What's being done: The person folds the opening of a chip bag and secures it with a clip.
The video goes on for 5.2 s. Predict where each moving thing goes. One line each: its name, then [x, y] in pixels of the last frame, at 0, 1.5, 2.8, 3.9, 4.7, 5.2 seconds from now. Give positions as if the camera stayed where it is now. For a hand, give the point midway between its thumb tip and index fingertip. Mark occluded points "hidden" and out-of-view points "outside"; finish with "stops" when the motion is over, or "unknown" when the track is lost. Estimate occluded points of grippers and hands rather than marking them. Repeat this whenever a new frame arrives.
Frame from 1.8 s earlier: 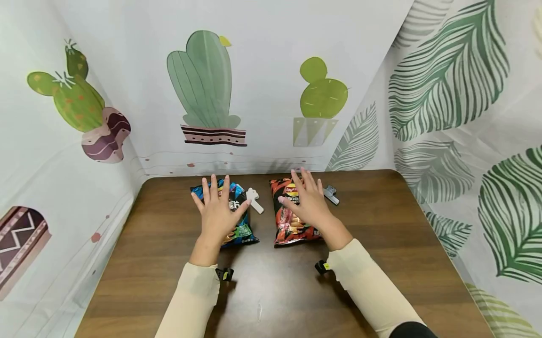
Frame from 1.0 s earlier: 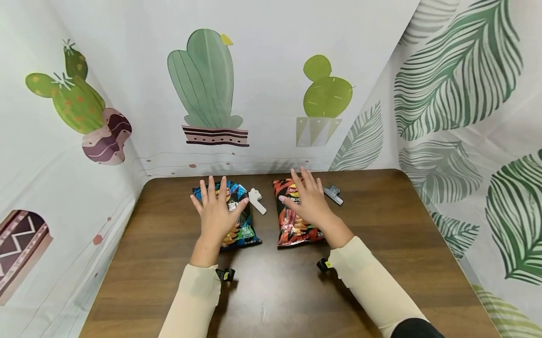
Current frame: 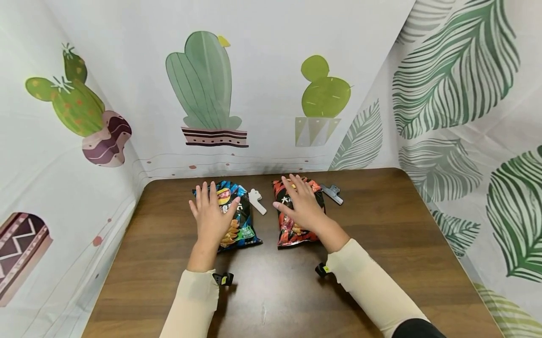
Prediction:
left hand: [226, 190] [210, 204] [211, 207] [218, 205] [224, 212] [228, 214]

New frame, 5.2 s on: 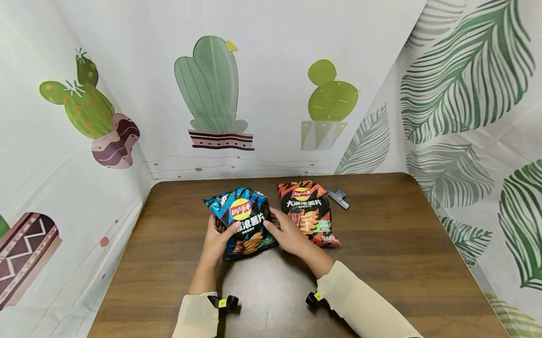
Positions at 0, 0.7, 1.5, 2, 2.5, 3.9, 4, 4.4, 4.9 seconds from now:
blue chip bag: [244, 223] [248, 230] [248, 231] [248, 232] [247, 234] [248, 239] stops
left hand: [233, 216] [235, 218] [228, 213] [216, 202] [224, 200] [240, 208] stops

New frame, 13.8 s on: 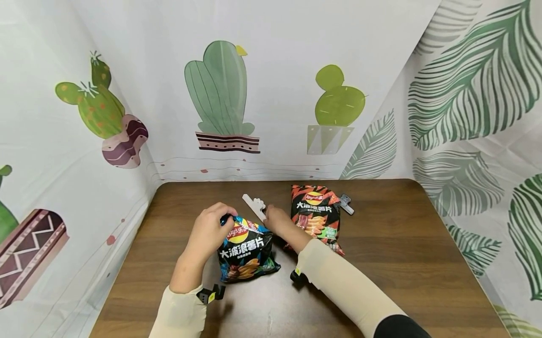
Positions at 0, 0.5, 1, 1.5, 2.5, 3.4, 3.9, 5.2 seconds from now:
white bag clip: [256, 207] [256, 209] [256, 206] [253, 204] [255, 206] [258, 214] [259, 215] [261, 219]
left hand: [235, 218] [236, 218] [236, 218] [238, 216] [239, 213] [241, 208] stops
right hand: [268, 219] [267, 220] [269, 219] [267, 218] [272, 221] [276, 226] [275, 225] [269, 215]

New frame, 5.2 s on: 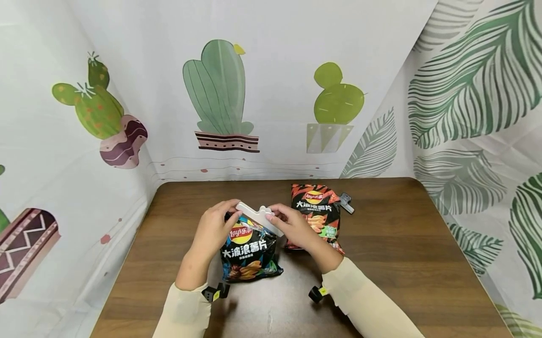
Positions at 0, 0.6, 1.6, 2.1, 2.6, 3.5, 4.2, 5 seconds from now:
white bag clip: [260, 219] [266, 222] stops

